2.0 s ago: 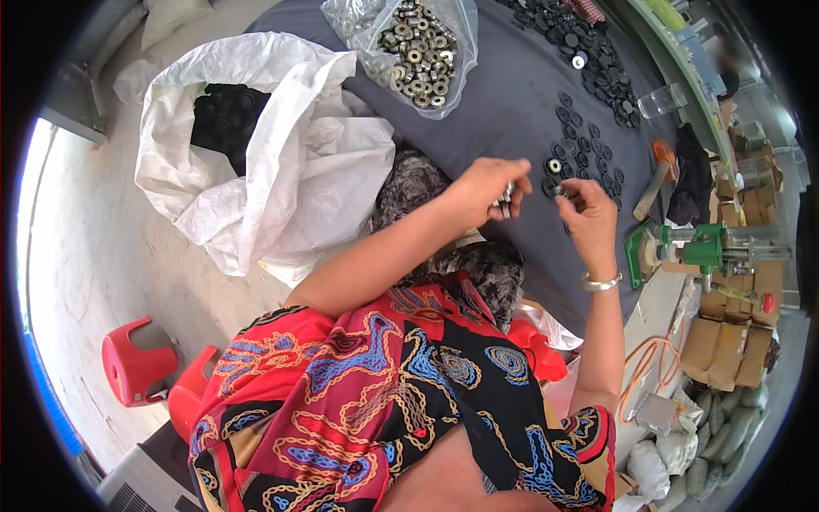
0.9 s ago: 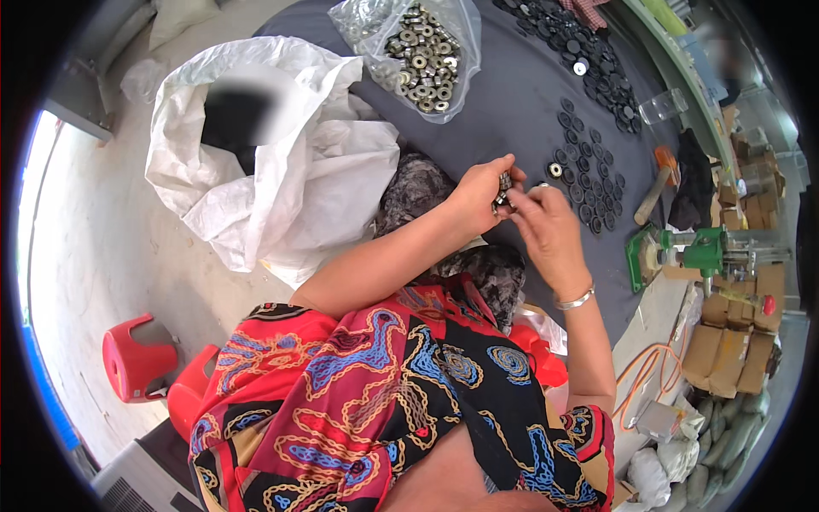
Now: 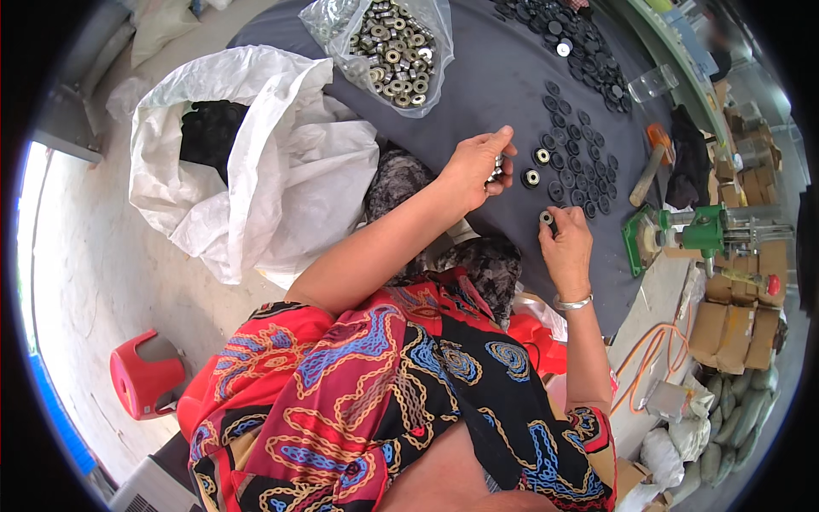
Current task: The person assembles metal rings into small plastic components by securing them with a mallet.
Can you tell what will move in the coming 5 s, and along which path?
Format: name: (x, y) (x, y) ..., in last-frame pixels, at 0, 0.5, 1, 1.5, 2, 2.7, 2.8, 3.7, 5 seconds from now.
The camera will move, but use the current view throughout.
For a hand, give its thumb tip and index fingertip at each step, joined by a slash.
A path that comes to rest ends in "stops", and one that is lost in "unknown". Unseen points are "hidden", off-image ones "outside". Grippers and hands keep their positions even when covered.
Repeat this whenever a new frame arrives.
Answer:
handful of metal rings: (495, 170) (498, 175) (499, 177) (510, 244) (499, 185) (497, 187) (499, 184) (495, 162) (491, 167)
metal ring: (546, 219) (560, 191) stops
metal ring: hidden hidden hidden hidden (571, 216) (569, 176) stops
metal ring: hidden hidden hidden hidden hidden hidden hidden (566, 155) (562, 136)
left hand: (505, 127)/(509, 153) (512, 145)/(518, 160) (515, 154)/(529, 158) (541, 232)/(548, 228) (514, 162)/(524, 170) (513, 166)/(526, 169) (513, 163)/(526, 165) (512, 134)/(519, 140) (512, 135)/(517, 131)
right hand: (548, 223)/(550, 208) (564, 198)/(567, 186) (563, 197)/(564, 187) (529, 242)/(527, 228) (572, 223)/(576, 212) (570, 182)/(575, 171) (570, 181)/(574, 172) (566, 161)/(568, 151) (508, 152)/(506, 143)

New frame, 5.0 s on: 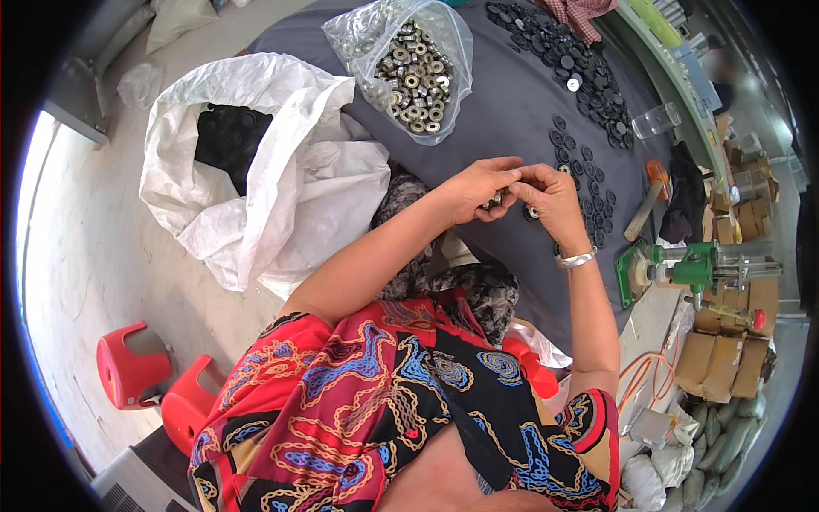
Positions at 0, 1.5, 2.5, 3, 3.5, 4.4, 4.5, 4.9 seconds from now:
metal ring: hidden hidden hidden hidden hidden (507, 164) (550, 135) (569, 140)
left hand: (517, 170)/(521, 164) (508, 164)/(521, 172) (513, 174)/(521, 169) (510, 171)/(519, 172) (509, 167)/(519, 172) (497, 140)/(516, 167) (494, 142)/(517, 171) (500, 151)/(517, 176)
right hand: (512, 186)/(510, 177) (555, 141)/(559, 131) (514, 189)/(510, 177) (570, 127)/(572, 120) (562, 124)/(563, 117) (517, 176)/(514, 166) (555, 146)/(552, 135) (574, 145)/(575, 138)

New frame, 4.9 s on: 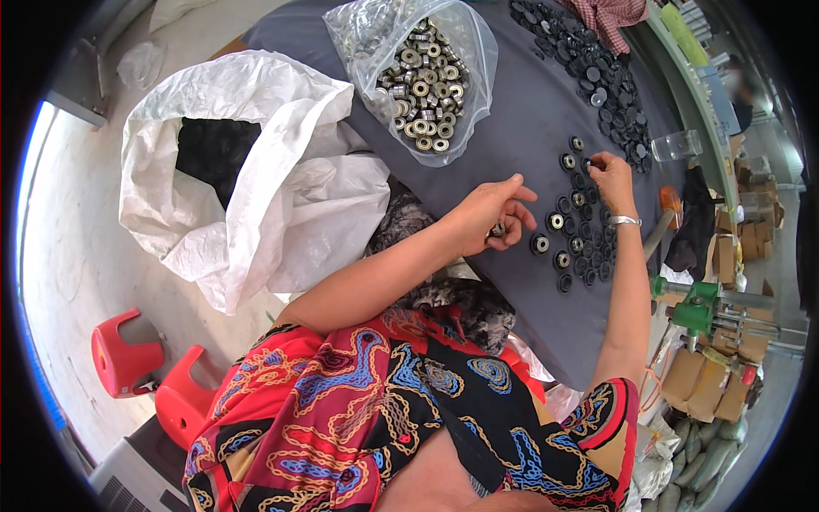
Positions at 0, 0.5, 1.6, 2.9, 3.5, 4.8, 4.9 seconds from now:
metal ring: hidden hidden (545, 214) (607, 179) stops
metal ring: hidden hidden hidden hidden (504, 235) (608, 196) (608, 196)
left hand: (516, 175)/(529, 202) (514, 170)/(533, 198) (542, 211)/(536, 232) (530, 184)/(536, 207) (517, 167)/(543, 200) (529, 200)/(525, 201) (529, 203)/(523, 204)
right hand: (592, 167)/(594, 159) (588, 168)/(592, 160) (551, 223)/(547, 208) (609, 181)/(614, 171) (509, 253)/(508, 232) (616, 192)/(622, 186) (594, 173)/(598, 165)

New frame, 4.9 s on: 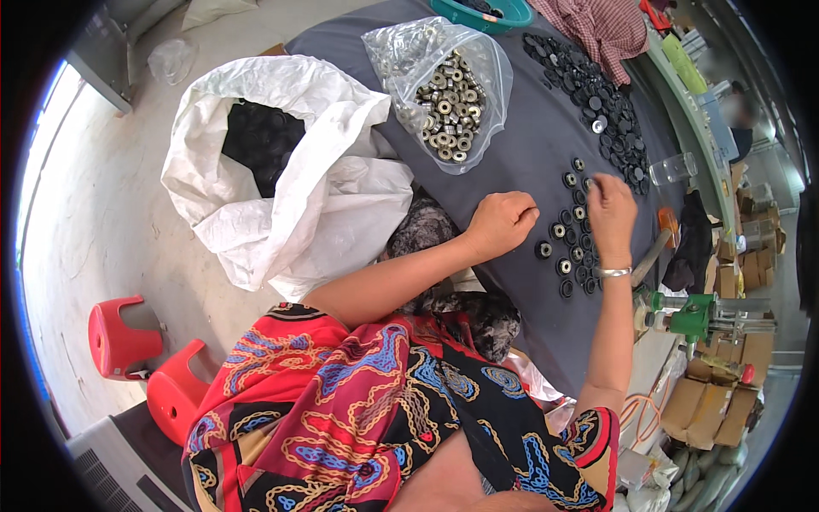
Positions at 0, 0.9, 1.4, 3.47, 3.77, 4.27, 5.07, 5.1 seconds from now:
handful of metal rings: hidden hidden hidden hidden (460, 175) (493, 241) (525, 259) (526, 259)
metal ring: hidden hidden hidden hidden hidden (521, 222) (587, 222) (589, 222)
left hand: (534, 212)/(529, 213) (464, 208)/(467, 211) (452, 174)/(456, 177) (427, 142)/(445, 148) (449, 155)/(471, 160) (502, 199)/(507, 218) (540, 235)/(533, 245) (542, 235)/(536, 245)
right hand: (592, 186)/(596, 178) (432, 118)/(450, 112) (437, 119)/(450, 116) (447, 94)/(461, 99) (456, 168)/(472, 172) (524, 220)/(533, 228) (536, 257)/(544, 244) (537, 257)/(546, 243)

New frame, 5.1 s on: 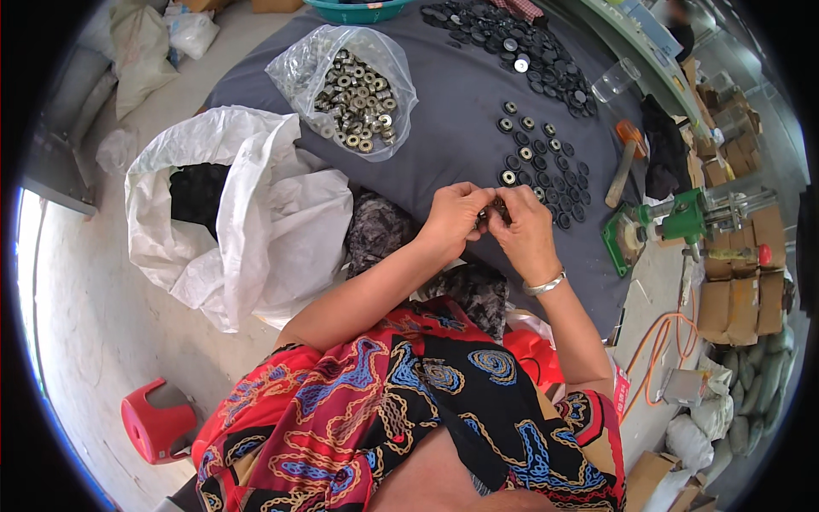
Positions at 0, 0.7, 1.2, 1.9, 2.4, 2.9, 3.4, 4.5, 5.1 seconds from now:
handful of metal rings: (482, 218) (468, 196) (468, 197) (470, 207) (470, 198) (472, 202) (476, 201) (470, 209) (471, 208)
metal ring: (541, 160) (576, 151) (570, 147) stops
metal ring: hidden hidden hidden hidden (540, 153) (587, 166) stops
metal ring: hidden hidden hidden hidden hidden hidden hidden (534, 191) (572, 178)
left hand: (490, 189)/(487, 200) (464, 159)/(479, 178) (463, 161)/(482, 179) (465, 155)/(476, 176) (473, 172)/(486, 179) (479, 185)/(488, 182) stops
right hand: (493, 211)/(496, 195) (576, 152)/(579, 146) (570, 148)/(572, 145) (476, 191)/(473, 178) (544, 159)/(546, 150) (589, 170)/(590, 164) (586, 173)/(589, 167) (530, 191)/(532, 179) (573, 180)/(575, 174)

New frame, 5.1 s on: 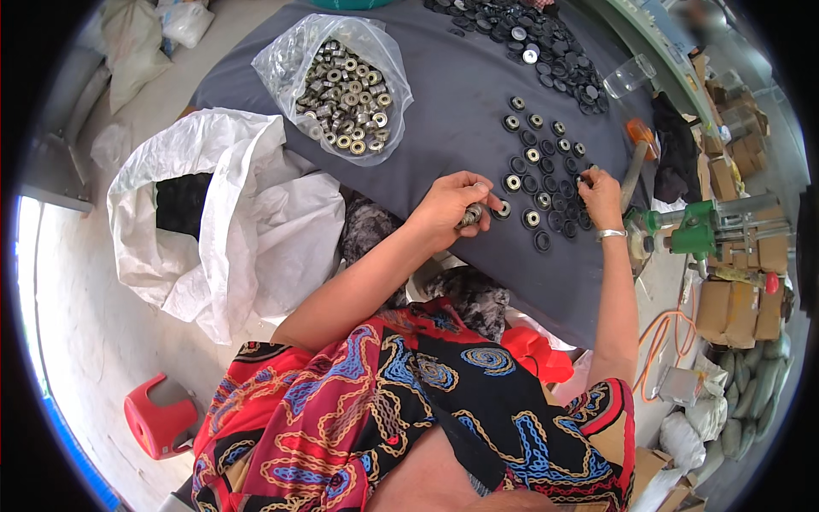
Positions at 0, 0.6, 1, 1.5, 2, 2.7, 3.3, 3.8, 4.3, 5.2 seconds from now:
metal ring: hidden hidden hidden hidden hidden hidden (490, 180) (502, 197) (575, 189) (570, 189)
left hand: (485, 186)/(492, 185) (490, 188)/(500, 184) (497, 199)/(506, 197) (483, 188)/(492, 188) (475, 162)/(496, 186) (461, 152)/(485, 185) (479, 163)/(487, 189) (494, 185)/(494, 202) (485, 177)/(494, 191) (483, 165)/(496, 194)
right hand: (581, 182)/(584, 175) (492, 206)/(492, 191) (500, 216)/(499, 202) (597, 189)/(600, 183) (601, 190)/(604, 185) (466, 202)/(469, 193) (492, 181)/(496, 179) (501, 204)/(503, 190) (572, 192)/(574, 181) (482, 197)/(486, 194)

